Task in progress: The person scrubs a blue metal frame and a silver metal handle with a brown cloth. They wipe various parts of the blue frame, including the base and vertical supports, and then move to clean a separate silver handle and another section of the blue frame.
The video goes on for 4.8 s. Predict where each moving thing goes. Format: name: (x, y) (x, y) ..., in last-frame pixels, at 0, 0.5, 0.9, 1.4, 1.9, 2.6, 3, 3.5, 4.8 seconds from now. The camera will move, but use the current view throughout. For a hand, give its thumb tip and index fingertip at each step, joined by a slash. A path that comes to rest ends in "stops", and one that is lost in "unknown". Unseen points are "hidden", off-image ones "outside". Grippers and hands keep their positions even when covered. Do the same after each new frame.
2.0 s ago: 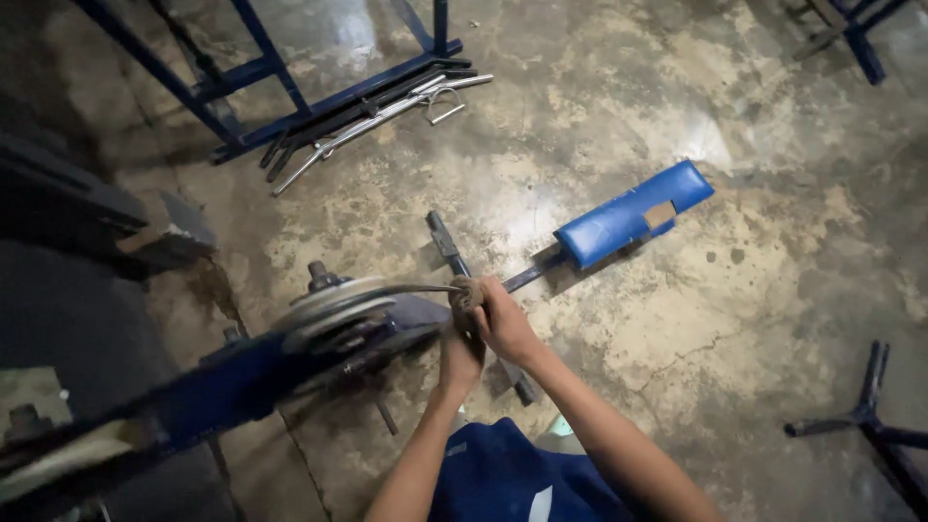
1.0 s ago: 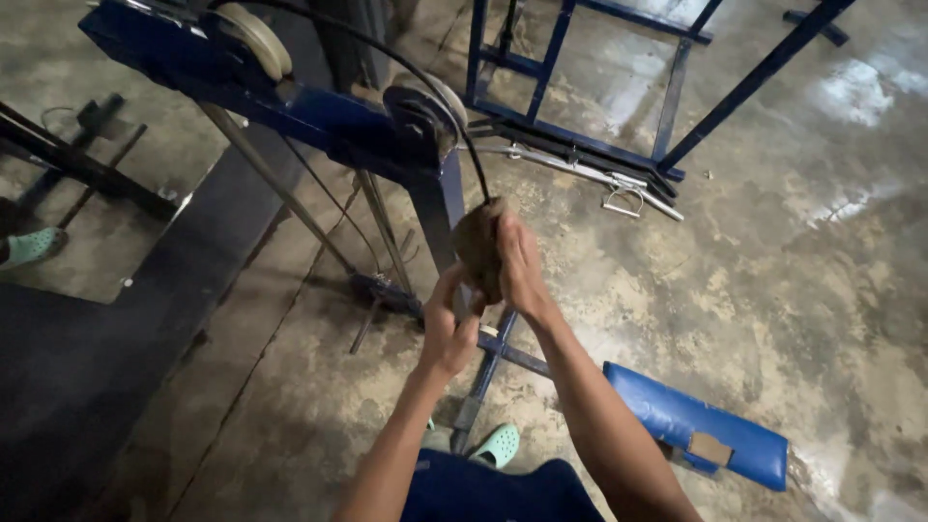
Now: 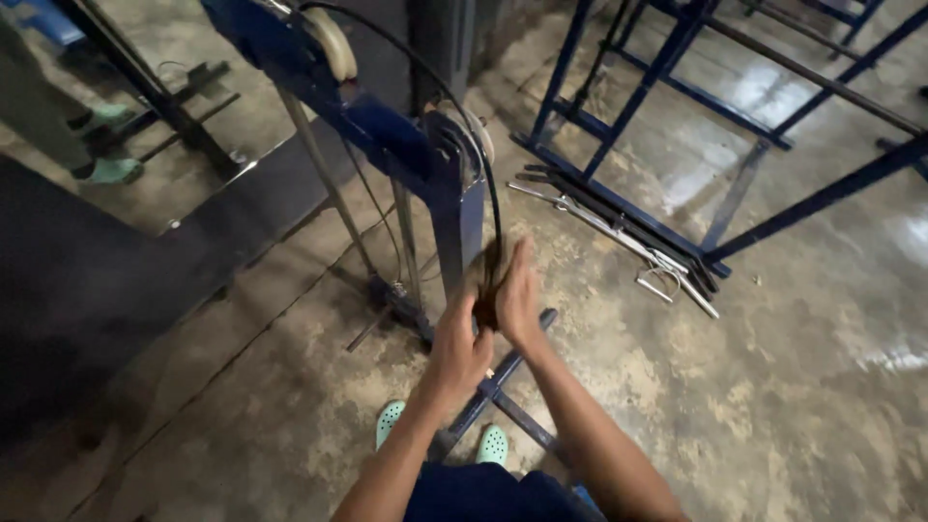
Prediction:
brown cloth: (486, 283) (503, 291) (488, 336) (472, 369) (476, 378) (531, 312) (470, 300) (492, 304) (472, 368)
left hand: (485, 316)/(481, 272) (508, 337)/(498, 295) (490, 365)/(486, 349) (474, 384)/(470, 371) (484, 385)/(480, 377) (503, 320)/(481, 290) (464, 326)/(462, 305) (485, 312)/(477, 289) (466, 337)/(475, 324)
right hand: (525, 244)/(489, 266) (534, 259)/(509, 284) (499, 329)/(489, 334) (479, 377)/(478, 368) (486, 381)/(476, 371) (538, 323)/(540, 298) (472, 309)/(486, 276) (484, 302)/(494, 292) (502, 356)/(494, 342)

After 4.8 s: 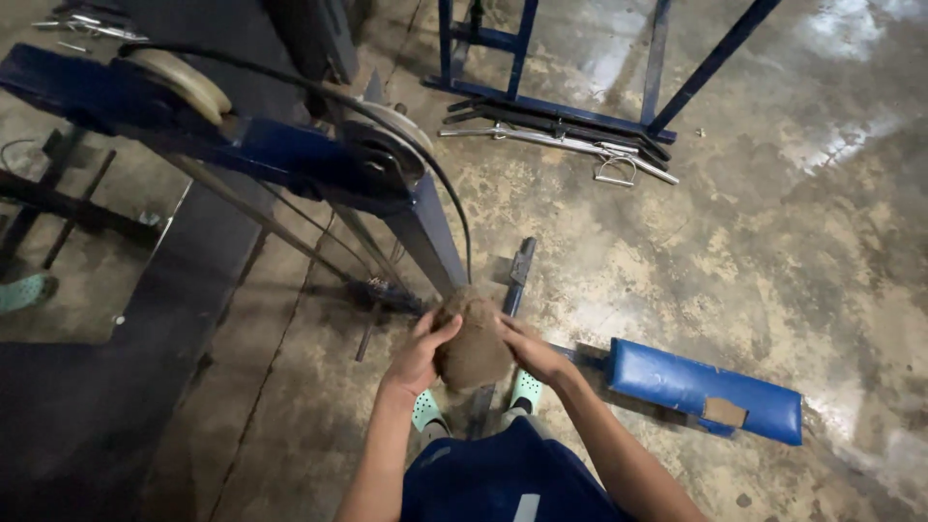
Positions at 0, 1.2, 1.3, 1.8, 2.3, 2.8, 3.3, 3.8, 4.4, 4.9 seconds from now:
brown cloth: (471, 342) (534, 293) (530, 292) (520, 274) (498, 270) (491, 273) (489, 276) (508, 267) (511, 279) (488, 256)
left hand: (455, 317)/(459, 299) (500, 319)/(507, 289) (498, 321)/(501, 301) (469, 290)/(467, 277) (452, 292)/(451, 281) (446, 294)/(449, 271) (444, 296)/(432, 283) (449, 304)/(460, 296) (475, 336)/(489, 322) (376, 293)/(377, 278)
right hand: (496, 320)/(483, 309) (552, 246)/(542, 238) (554, 242)/(543, 232) (548, 240)/(543, 244) (546, 236)/(540, 242) (550, 232)/(540, 238) (549, 227)/(536, 229) (558, 217)/(546, 214) (563, 215)/(550, 201) (545, 222)/(551, 223)

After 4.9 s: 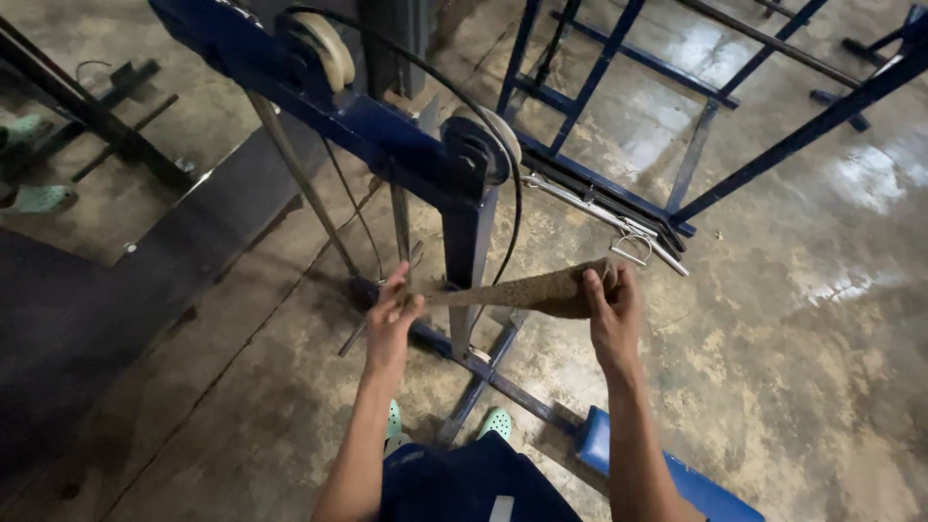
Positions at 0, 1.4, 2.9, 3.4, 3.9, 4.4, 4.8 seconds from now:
brown cloth: (529, 293) (476, 335) (509, 331) (489, 326) (487, 340) (475, 355) (460, 365)
left hand: (417, 297)/(420, 285) (484, 323)/(466, 307) (466, 360)/(454, 332) (447, 368)/(460, 355) (437, 364)/(454, 361) (439, 375)/(453, 377) (421, 379)/(427, 373)
right hand: (591, 276)/(594, 278) (473, 360)/(480, 332) (471, 345)/(486, 344) (454, 360)/(494, 336) (465, 349)/(504, 333) (466, 364)/(477, 356) (454, 363)/(459, 361)

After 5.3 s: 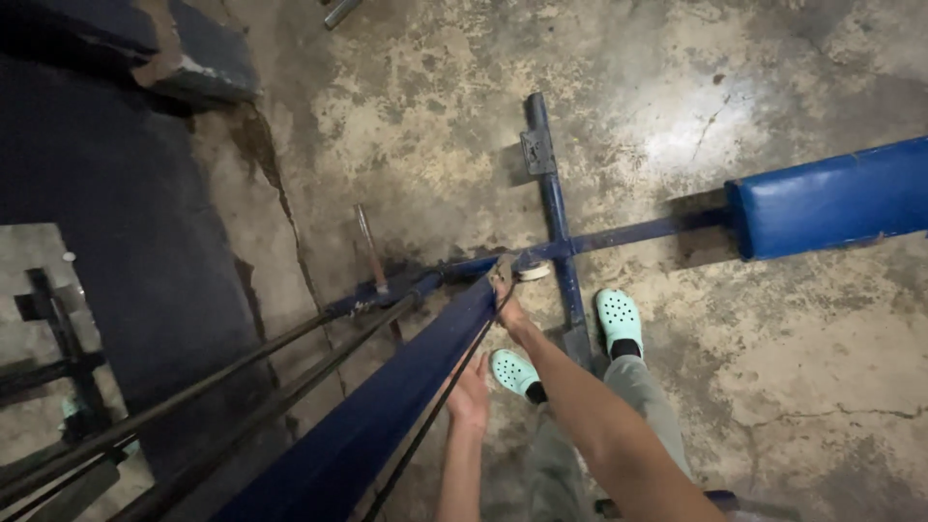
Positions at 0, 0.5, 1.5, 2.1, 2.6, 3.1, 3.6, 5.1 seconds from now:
brown cloth: (502, 276) (489, 294) (259, 398) (379, 294) (551, 301) (404, 283) (456, 274) (448, 343)
left hand: (440, 357)/(455, 334) (470, 336)/(489, 319) (334, 437)/(356, 405) (403, 316)/(381, 281) (500, 412)/(482, 374) (515, 431)/(407, 447) (690, 372)/(484, 375) (534, 289)/(422, 400)
right hand: (497, 277)/(489, 288) (483, 336)/(485, 314) outside (390, 309)/(408, 274) (607, 296)/(599, 240) (390, 285)/(399, 241) (429, 189)/(402, 256) (387, 324)/(384, 316)

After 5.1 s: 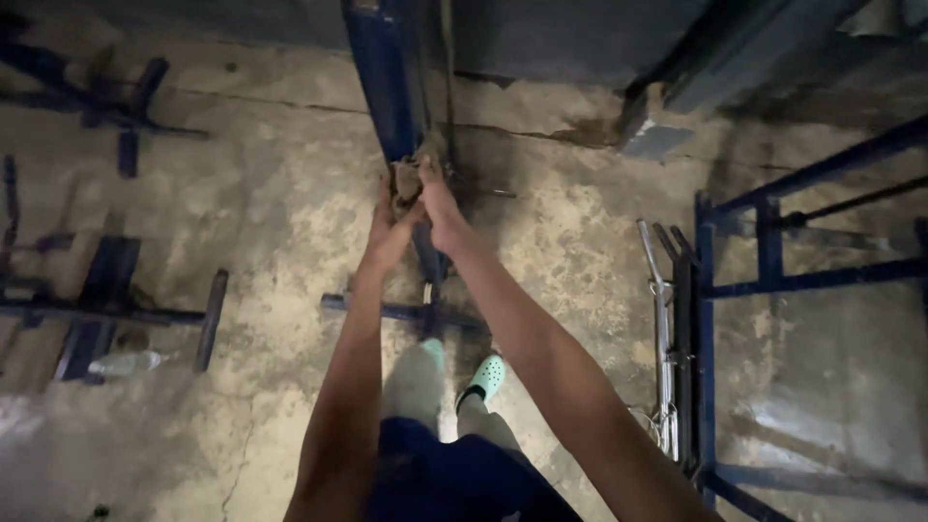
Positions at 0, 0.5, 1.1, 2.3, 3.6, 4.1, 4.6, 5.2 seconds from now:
brown cloth: (410, 177) (409, 176) (414, 180) (418, 252) (438, 210) (498, 323) (499, 423) outside
left hand: (421, 199)/(396, 164) (420, 186)/(404, 154) (425, 178)/(399, 155) (421, 262)/(418, 261) (431, 313)/(442, 294) (450, 363)/(467, 313) (516, 447)/(493, 442) outside
right hand: (423, 159)/(421, 164) (425, 147)/(406, 163) (422, 146)/(402, 158) (418, 216)/(404, 225) (451, 177)/(427, 179) (487, 262)/(466, 302) (490, 409)/(465, 396) outside

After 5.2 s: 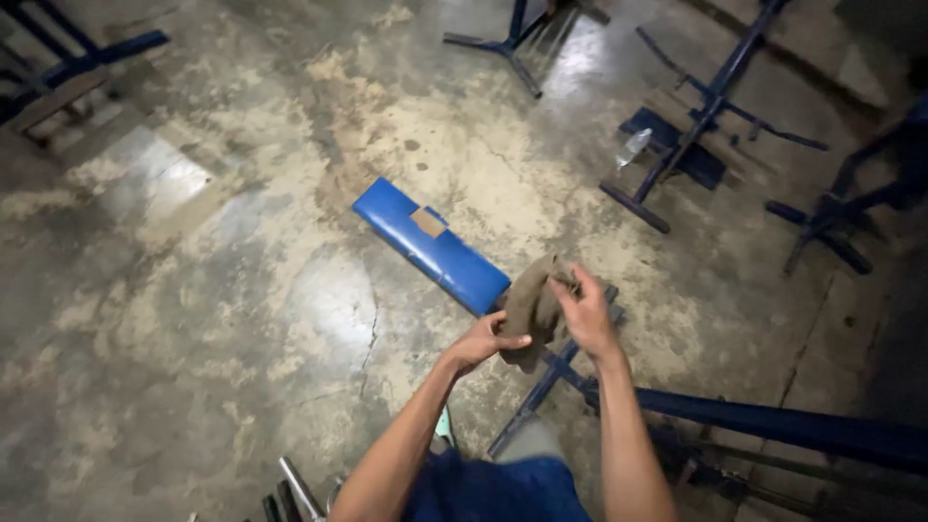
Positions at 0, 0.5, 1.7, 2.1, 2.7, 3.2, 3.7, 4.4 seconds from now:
brown cloth: (532, 309) (434, 199) outside outside outside outside (268, 19) (59, 219)
left hand: (527, 337)/(527, 307) (379, 221)/(392, 222) (253, 20)/(256, 10) outside outside outside outside (72, 223)/(78, 231)
right hand: (552, 284)/(555, 266) (498, 155)/(502, 156) outside outside outside outside (286, 60)/(288, 70) (59, 229)/(75, 239)

